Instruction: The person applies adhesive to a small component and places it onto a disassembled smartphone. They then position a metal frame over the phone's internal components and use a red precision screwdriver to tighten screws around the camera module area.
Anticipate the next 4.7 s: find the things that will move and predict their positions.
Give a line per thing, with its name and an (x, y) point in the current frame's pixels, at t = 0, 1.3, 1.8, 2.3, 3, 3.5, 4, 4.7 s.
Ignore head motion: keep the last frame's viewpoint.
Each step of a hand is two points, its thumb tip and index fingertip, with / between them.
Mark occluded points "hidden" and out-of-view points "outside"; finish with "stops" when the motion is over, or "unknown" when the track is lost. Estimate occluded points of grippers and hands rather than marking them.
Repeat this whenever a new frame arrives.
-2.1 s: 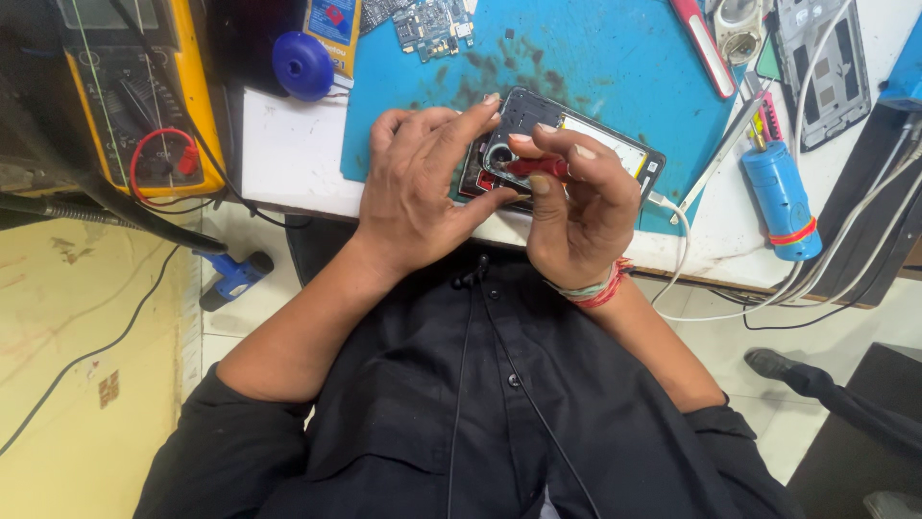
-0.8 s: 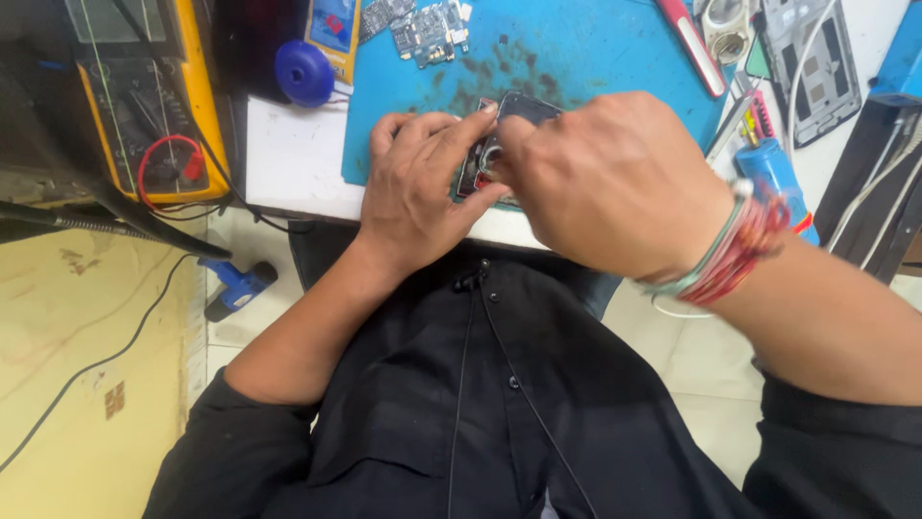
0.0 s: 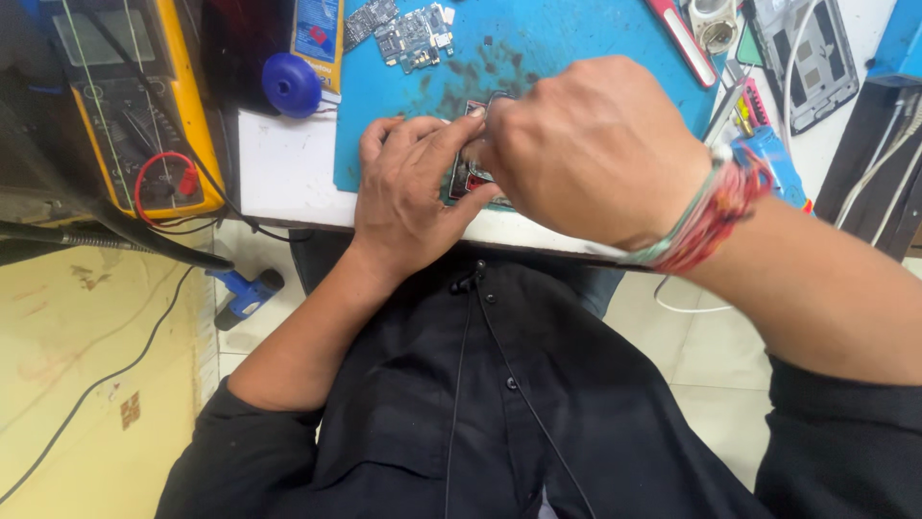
red precision screwdriver: hidden (705, 40) outside (661, 50) (622, 138) (541, 195) (551, 224) outside
opened smartphone with exposed battery: (481, 153) (555, 168) (557, 164) (545, 165) stops
red and white toothbrush: (677, 32) (634, 16) (620, 38) (626, 15) (701, 13) stops
glossy black phone panel: (245, 49) (245, 49) (245, 49) (245, 49) outside hidden hidden hidden
left hand: (494, 190)/(474, 117) (530, 215)/(510, 103) (531, 218)/(509, 102) (483, 135)/(450, 67) outside (464, 37)/outside outside (447, 97)/(451, 60)
right hand: (489, 159)/(522, 148) (688, 38)/(724, 30) outside (664, 63)/(675, 46) (601, 131)/(610, 120) (539, 190)/(542, 167) (552, 206)/(556, 195) outside

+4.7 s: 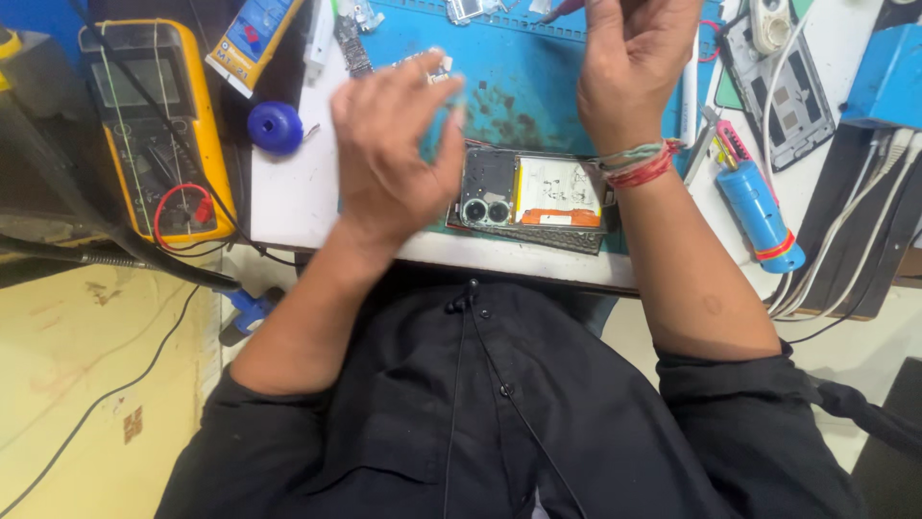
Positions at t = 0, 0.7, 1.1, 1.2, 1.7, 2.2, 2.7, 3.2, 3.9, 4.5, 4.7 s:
red precision screwdriver: (568, 7) (598, 101) (599, 107) (596, 108) (570, 134) (555, 145) (591, 110) (610, 112) (638, 114) (644, 163) (634, 164)
opened smartphone with exposed battery: (536, 190) (536, 190) (536, 190) (536, 190) (536, 190) (536, 190) (536, 190) (536, 190) (536, 190) (527, 172) (526, 174)
left hand: (450, 114)/(454, 81) (512, 143)/(505, 123) (506, 141)/(504, 126) (505, 140)/(503, 125) (500, 143)/(496, 133) (503, 150)/(499, 141) (507, 144)/(502, 130) (495, 112)/(493, 79) (551, 131)/(548, 117) (530, 222)/(532, 115) (532, 223)/(533, 117)
right hand: outside (614, 96)/(663, 44) (606, 105)/(664, 57) (595, 108)/(654, 67) (555, 140)/(610, 91) (548, 152)/(578, 123) (594, 114)/(637, 77) (594, 4)/(605, 8) (646, 113)/(694, 90) (653, 165)/(680, 121) (643, 166)/(670, 125)

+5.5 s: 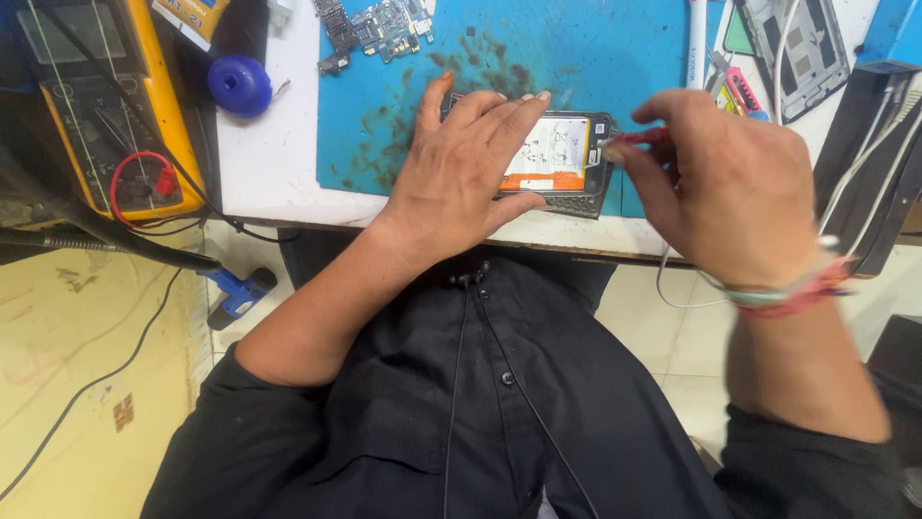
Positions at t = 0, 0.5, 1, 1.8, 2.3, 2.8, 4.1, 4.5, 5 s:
red precision screwdriver: (644, 137) (624, 145) (631, 147) outside hidden hidden (649, 121) (601, 154) (687, 129)
left hand: (540, 207)/(540, 91) (539, 208)/(541, 97) (542, 208)/(543, 99) (533, 213)/(542, 108) (539, 183)/(524, 112) (515, 143)/(502, 97) (530, 144)/(527, 130) (524, 147)/(526, 130) (562, 208)/(558, 157)
right hand: (619, 145)/(658, 141) (640, 148)/(685, 143) (644, 150)/(683, 148) (643, 32)/(667, 27) unknown

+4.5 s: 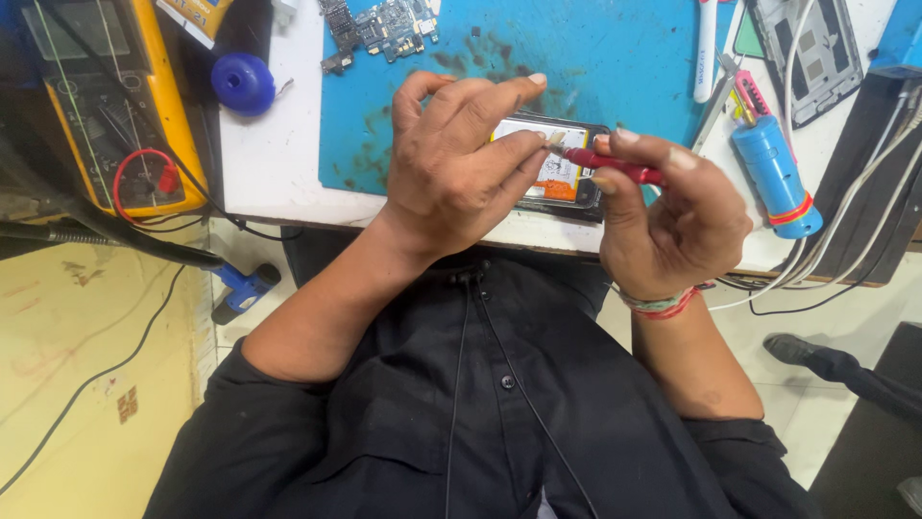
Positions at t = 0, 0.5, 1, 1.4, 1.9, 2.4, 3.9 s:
red precision screwdriver: (612, 164) (701, 140) (675, 132) (670, 124) (655, 126) (657, 123) (661, 130)
opened smartphone with exposed battery: (547, 170) (528, 158) (526, 156) (522, 151) (524, 151) (528, 152) (542, 157)
left hand: (533, 152)/(536, 135) (569, 215)/(567, 162) (560, 216)/(563, 171) (562, 212)/(562, 170) (563, 211)/(562, 171) (564, 215)/(564, 175) (568, 220)/(573, 177)
right hand: (605, 175)/(675, 150) (699, 145)/(773, 112) (670, 135)/(728, 102) (652, 125)/(697, 124) (651, 130)/(702, 133) (652, 127)/(710, 136) (672, 124)/(724, 138)

